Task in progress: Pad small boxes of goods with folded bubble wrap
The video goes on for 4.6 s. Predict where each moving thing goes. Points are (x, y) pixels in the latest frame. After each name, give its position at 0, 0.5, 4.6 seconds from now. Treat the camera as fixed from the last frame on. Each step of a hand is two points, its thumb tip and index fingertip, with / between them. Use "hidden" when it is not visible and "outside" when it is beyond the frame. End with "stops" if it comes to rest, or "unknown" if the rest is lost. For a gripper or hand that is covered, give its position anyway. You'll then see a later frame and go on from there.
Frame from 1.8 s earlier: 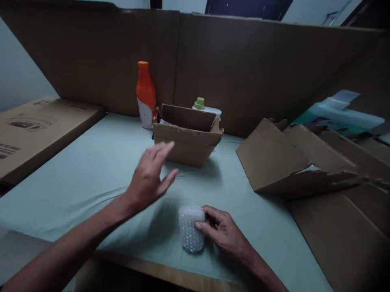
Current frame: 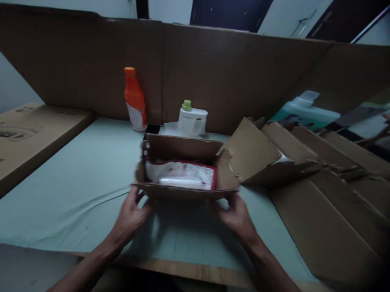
open cardboard box with red and white pouch: (185, 172) (258, 231) (316, 230)
left hand: (155, 194)/(152, 177) (216, 219)/(220, 203) (317, 276)/(289, 247)
right hand: (206, 195)/(209, 184) (281, 285)/(284, 268) (340, 276)/(313, 215)

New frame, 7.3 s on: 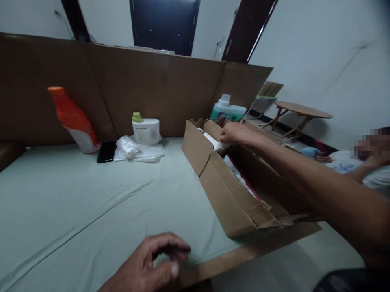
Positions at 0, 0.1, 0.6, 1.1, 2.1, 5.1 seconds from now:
folded bubble wrap pad: (221, 146) (225, 135) (139, 161) stops
folded bubble wrap pad: hidden hidden hidden (231, 141) (158, 145) (158, 145)
folded bubble wrap pad: hidden hidden hidden hidden (248, 151) (154, 148)
left hand: (180, 264)/(186, 245) (178, 233)/(176, 205) (139, 152)/(129, 135) (148, 170)/(143, 156) (200, 169)/(202, 144) unknown
right hand: (215, 133)/(218, 135) (228, 123)/(228, 129) (242, 131)/(239, 134) (244, 137)/(246, 139) (284, 150)/(280, 151) (245, 123)/(244, 121)

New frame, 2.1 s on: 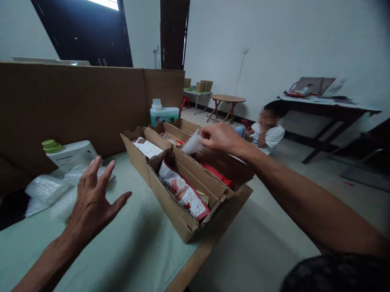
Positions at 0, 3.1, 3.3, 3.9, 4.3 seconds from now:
folded bubble wrap pad: (192, 144) (95, 172) stops
folded bubble wrap pad: hidden hidden hidden (63, 127) (4, 227)
long bubble wrap strip: hidden hidden hidden (82, 291) (87, 283)
right hand: (201, 140)/(199, 142) (175, 122)/(175, 120) unknown

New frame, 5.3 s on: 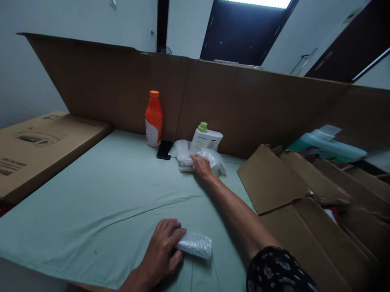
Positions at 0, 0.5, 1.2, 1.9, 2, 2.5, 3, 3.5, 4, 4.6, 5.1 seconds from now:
open cardboard box with red and white pouch: (311, 243) (311, 243) (311, 243) (311, 243) (311, 243) (311, 243) (311, 243) (311, 243) (311, 243) outside (175, 259)
folded bubble wrap pad: (181, 148) (172, 146) (169, 139) (169, 139) (169, 139) (169, 139) hidden hidden hidden hidden hidden
folded bubble wrap pad: (185, 169) (185, 169) (185, 169) (185, 169) (185, 169) (185, 169) (174, 141) (175, 148) (186, 151) stops
folded bubble wrap pad: (208, 159) (208, 159) (198, 159) (196, 163) stops
folded bubble wrap pad: (186, 161) (180, 155) (177, 152) (177, 152) (177, 152) (177, 152) hidden hidden hidden hidden hidden
long bubble wrap strip: (194, 244) (195, 247) (190, 240) (183, 232) (173, 227) (75, 184) (77, 185) (74, 186) (70, 190) (65, 195) (65, 195)
flat bubble wrap sheets: (173, 152) (168, 154) (167, 157) (167, 157) (167, 157) (167, 157) (159, 145) (164, 151) (167, 158) stops
left hand: (174, 251)/(186, 234) (176, 250)/(188, 234) (172, 248)/(183, 230) (165, 239)/(175, 225) (155, 236)/(165, 222) (77, 191)/(65, 181) (74, 192)/(69, 185) (70, 191)/(66, 185) unknown
right hand: (196, 164)/(188, 158) (179, 149)/(177, 144) (191, 165)/(189, 156) unknown

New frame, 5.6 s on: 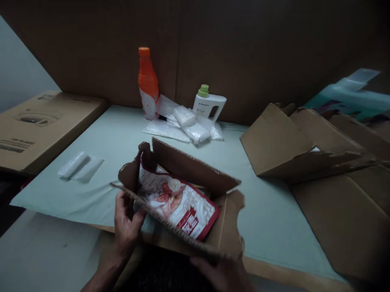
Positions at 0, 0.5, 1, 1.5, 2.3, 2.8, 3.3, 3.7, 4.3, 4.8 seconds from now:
open cardboard box with red and white pouch: (182, 203) (187, 149) (195, 139) (190, 137) (181, 137) (188, 139) stops
long bubble wrap strip: (80, 167) (80, 167) (80, 167) (92, 166) (198, 209) (198, 209) (198, 209) (192, 221) (190, 198) (185, 190)
left hand: (142, 201)/(132, 185) (165, 167)/(161, 156) (131, 174)/(130, 161) (85, 163)/(85, 165) (167, 165)/(154, 143) (215, 143)/(215, 142) (183, 163)/(185, 163) (181, 195)/(181, 175) (166, 195)/(171, 181) (153, 167)/(151, 155)

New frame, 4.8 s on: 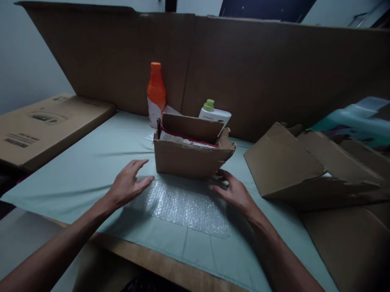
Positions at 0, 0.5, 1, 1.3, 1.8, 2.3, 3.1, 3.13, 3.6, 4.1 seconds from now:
open cardboard box with red and white pouch: (190, 148) (188, 136) stops
long bubble wrap strip: (185, 206) (185, 206) (185, 206) (178, 208) (170, 242) (157, 255) (162, 220) (163, 219) (164, 218) (160, 217)
left hand: (150, 176)/(150, 164) (166, 149)/(163, 139) (164, 166)/(163, 147) (170, 192)/(170, 182) (142, 237)/(148, 215) (114, 215)/(116, 212) (124, 283)/(153, 255) outside/(154, 262) (142, 243)/(149, 218) (141, 255)/(152, 234)
right hand: (209, 185)/(210, 173) (196, 161)/(201, 156) (201, 171)/(201, 162) (185, 187)/(180, 184) (200, 227)/(199, 217) (203, 253)/(205, 248) (183, 287)/(165, 275) (181, 284)/(163, 276) (178, 271)/(176, 251) (171, 255)/(164, 249)

